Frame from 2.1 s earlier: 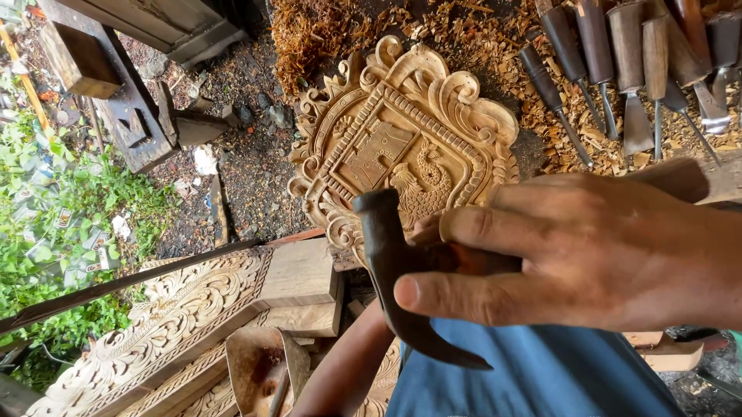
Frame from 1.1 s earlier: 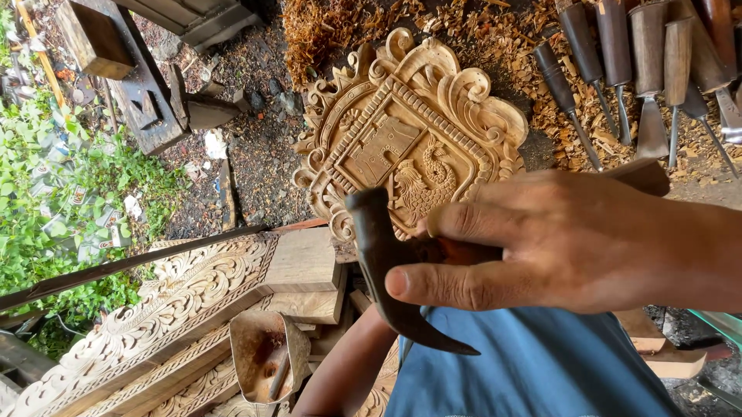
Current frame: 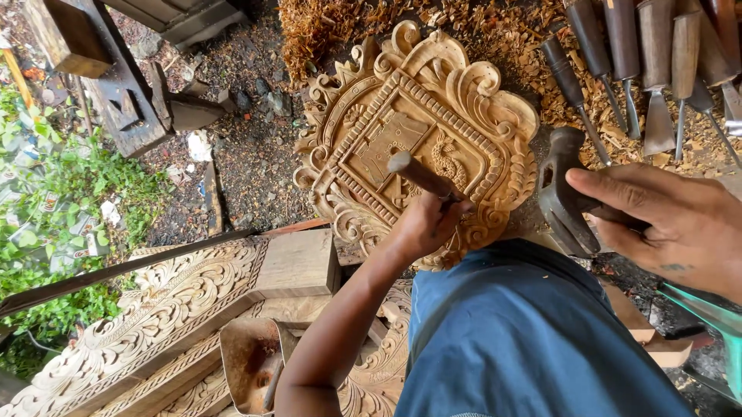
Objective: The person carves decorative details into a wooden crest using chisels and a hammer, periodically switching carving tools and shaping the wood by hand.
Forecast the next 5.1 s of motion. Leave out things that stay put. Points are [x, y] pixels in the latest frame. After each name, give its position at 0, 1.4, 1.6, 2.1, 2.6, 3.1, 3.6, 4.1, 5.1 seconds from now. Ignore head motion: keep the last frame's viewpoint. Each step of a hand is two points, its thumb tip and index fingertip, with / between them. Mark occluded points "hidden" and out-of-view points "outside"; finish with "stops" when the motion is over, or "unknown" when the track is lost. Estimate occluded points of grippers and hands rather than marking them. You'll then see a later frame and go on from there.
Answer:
claw hammer with wooden handle: [586, 203] [463, 186] [471, 190] [484, 219] [497, 200] [506, 214] [507, 238] [518, 188] [512, 207]
narrow chisel with reddish-brown handle: [438, 185] hidden hidden hidden [400, 197] [404, 205] [408, 213] [412, 220] [429, 256]
left hand: [463, 205]/[458, 201] [473, 213]/[477, 196] [461, 211]/[472, 199] [463, 221]/[473, 215] [457, 219]/[449, 207] [451, 223]/[461, 217] [456, 238]/[471, 235] [470, 215]/[466, 204] [494, 221]/[489, 203]
right hand: [600, 226]/[572, 174] [507, 219]/[421, 207] [530, 235]/[450, 220] [522, 238]/[445, 233] [535, 225]/[456, 215] [529, 239]/[481, 248] [553, 246]/[504, 279] [558, 221]/[476, 215] [543, 222]/[480, 239]

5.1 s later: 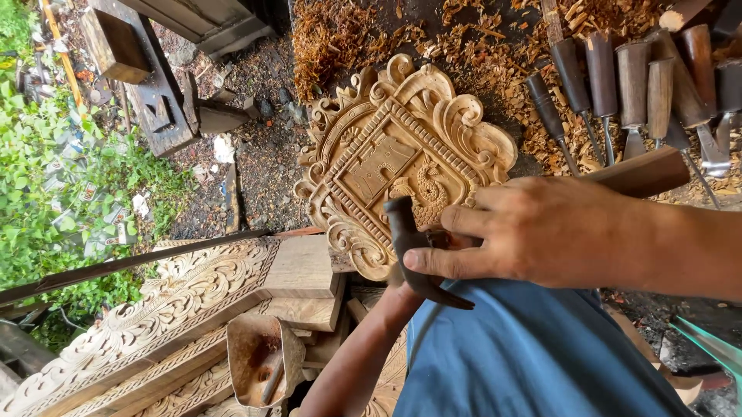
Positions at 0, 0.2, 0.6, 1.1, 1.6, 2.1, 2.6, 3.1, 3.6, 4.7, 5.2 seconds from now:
claw hammer with wooden handle: [438, 239] [420, 240] [438, 233] [446, 216] [427, 220] [464, 215] [478, 240] [483, 218] [460, 208] [442, 222] [487, 215]
narrow chisel with reddish-brown handle: [398, 273] [396, 262] [392, 241] [388, 216] hidden hidden hidden [436, 184] hidden hidden [395, 256]
left hand: [459, 245]/[458, 228] [442, 258]/[444, 241] [467, 241]/[468, 223] [435, 205]/[446, 198] [471, 225]/[473, 209] [472, 215]/[463, 188] [462, 253]/[460, 229] [447, 213]/[451, 204] [466, 245]/[478, 223] [476, 226]/[478, 203] [453, 230]/[452, 221]
right hand: [471, 253]/[402, 265] [465, 257]/[393, 267] [474, 251]/[399, 254] [488, 240]/[402, 237] [455, 261]/[385, 250] [491, 252]/[415, 232] [525, 259]/[441, 254] [518, 276]/[445, 231] [502, 280]/[433, 229] [487, 259]/[403, 239] [539, 253]/[452, 230]

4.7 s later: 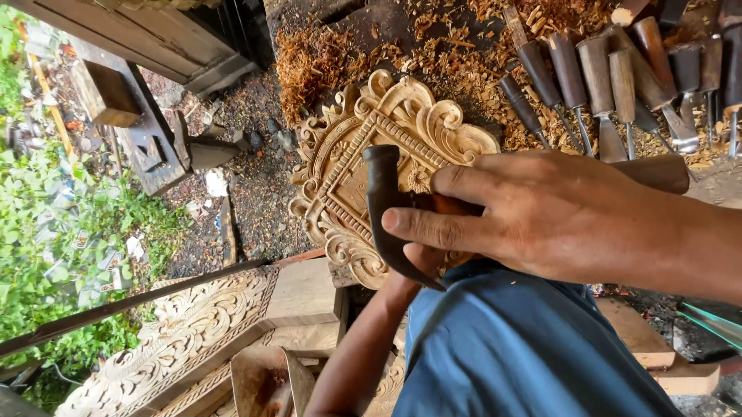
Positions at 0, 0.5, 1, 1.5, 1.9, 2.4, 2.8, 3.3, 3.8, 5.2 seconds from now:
claw hammer with wooden handle: [423, 203] [467, 197] [438, 216] [468, 197] [465, 193] [457, 191] [458, 190] [447, 195] [425, 189] [466, 166]
narrow chisel with reddish-brown handle: hidden [389, 257] [375, 228] [410, 208] [414, 172] [413, 161] [399, 184] [383, 211] [364, 222] hidden
left hand: [460, 213]/[460, 192] [442, 225]/[440, 218] [462, 229]/[456, 210] [451, 230]/[444, 206] [453, 216]/[455, 185] [460, 227]/[465, 204] [456, 215]/[463, 207] [446, 207]/[442, 189] [456, 198]/[455, 178] [468, 178]/[465, 169]
right hand: [470, 234]/[388, 220] [520, 228]/[435, 214] [483, 254]/[422, 237] [523, 237]/[432, 214] [512, 240]/[434, 205] [512, 240]/[423, 209] [500, 229]/[423, 207] [492, 224]/[403, 207] [468, 207]/[383, 204] [513, 180]/[433, 183]

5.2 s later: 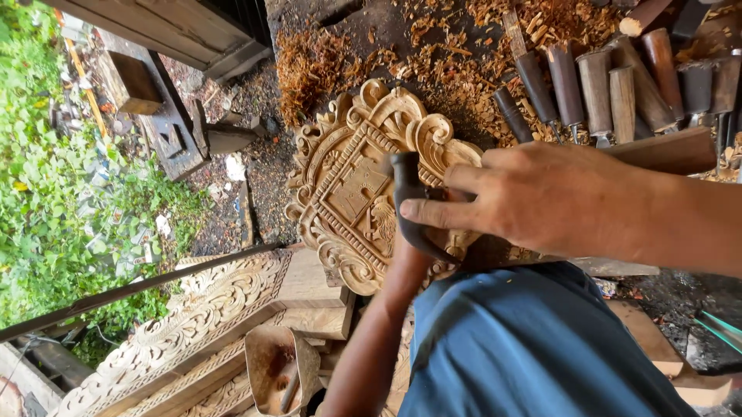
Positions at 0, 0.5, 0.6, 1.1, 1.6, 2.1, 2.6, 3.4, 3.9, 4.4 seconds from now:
claw hammer with wooden handle: [438, 193] [416, 203] [429, 205] [405, 210] [408, 228] [392, 213] [460, 163] [433, 209] [407, 194] [475, 161]
narrow chisel with reddish-brown handle: hidden hidden hidden [391, 181] hidden hidden hidden hidden [353, 207] [383, 150]
left hand: [454, 195]/[453, 184] [455, 225]/[455, 213] [453, 247]/[456, 234] [442, 217]/[441, 204] [455, 231]/[460, 212] [458, 218]/[454, 205] [451, 180]/[441, 170] [460, 212]/[459, 192] [452, 204]/[458, 184] [431, 173]/[425, 169]
right hand: [485, 211]/[402, 209] [469, 250]/[383, 225] [487, 233]/[398, 215] [470, 238]/[378, 219] [457, 240]/[379, 235] [453, 244]/[367, 240] [514, 184]/[422, 181] [464, 227]/[397, 235] [463, 218]/[369, 223] [509, 192]/[448, 161]

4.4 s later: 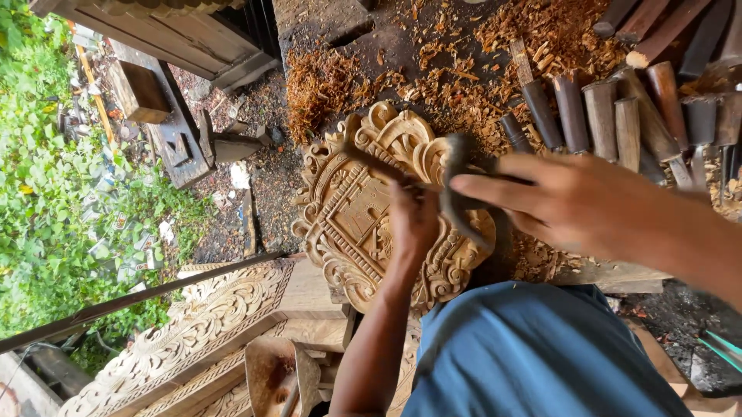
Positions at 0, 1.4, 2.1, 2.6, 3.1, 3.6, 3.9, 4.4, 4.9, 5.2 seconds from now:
claw hammer with wooden handle: [481, 191] outside hidden hidden hidden hidden hidden hidden hidden hidden
narrow chisel with reddish-brown handle: [388, 171] [521, 135] stops
narrow chisel with light brown handle: [628, 148] [628, 148] [495, 157] [463, 142] [471, 142] [505, 140] [499, 148] [498, 151] [507, 157] [528, 153]
left hand: [435, 194]/[429, 190] [456, 258]/[452, 247] [382, 219]/[361, 195] [377, 216]/[356, 193] stops
right hand: [512, 219]/[453, 188] [600, 165]/[640, 111] [516, 134]/[504, 139] [472, 133]/[477, 109] [478, 134]/[487, 109] [538, 116]/[511, 117] [537, 128]/[504, 122] [538, 129]/[504, 124] [550, 152]/[514, 143] [559, 141]/[525, 135]

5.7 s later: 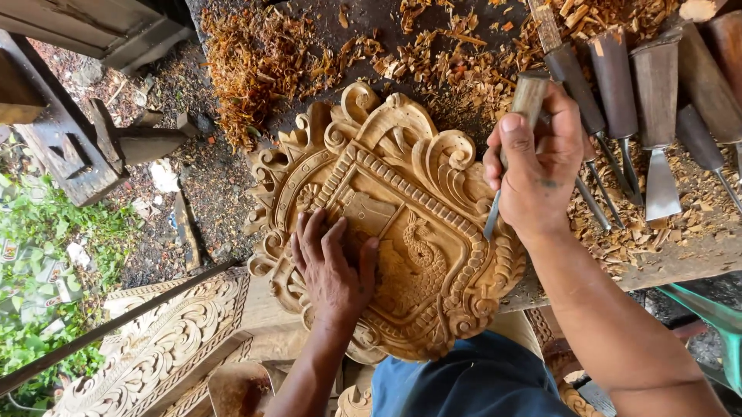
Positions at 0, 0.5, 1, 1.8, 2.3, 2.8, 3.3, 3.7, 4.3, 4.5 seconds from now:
narrow chisel with light brown handle: [514, 151] [554, 156] [535, 167] [536, 161] [576, 198] [533, 175] [551, 183] [588, 185] [594, 213] [594, 209]
right hand: [509, 116]/[522, 89] [575, 123]/[575, 96] [539, 150]/[555, 109] [539, 144]/[567, 103] [633, 177]/[649, 140] [538, 159]/[560, 114] [560, 166]/[601, 129] [677, 166]/[627, 128] [678, 223]/[608, 196] [674, 215]/[600, 196]

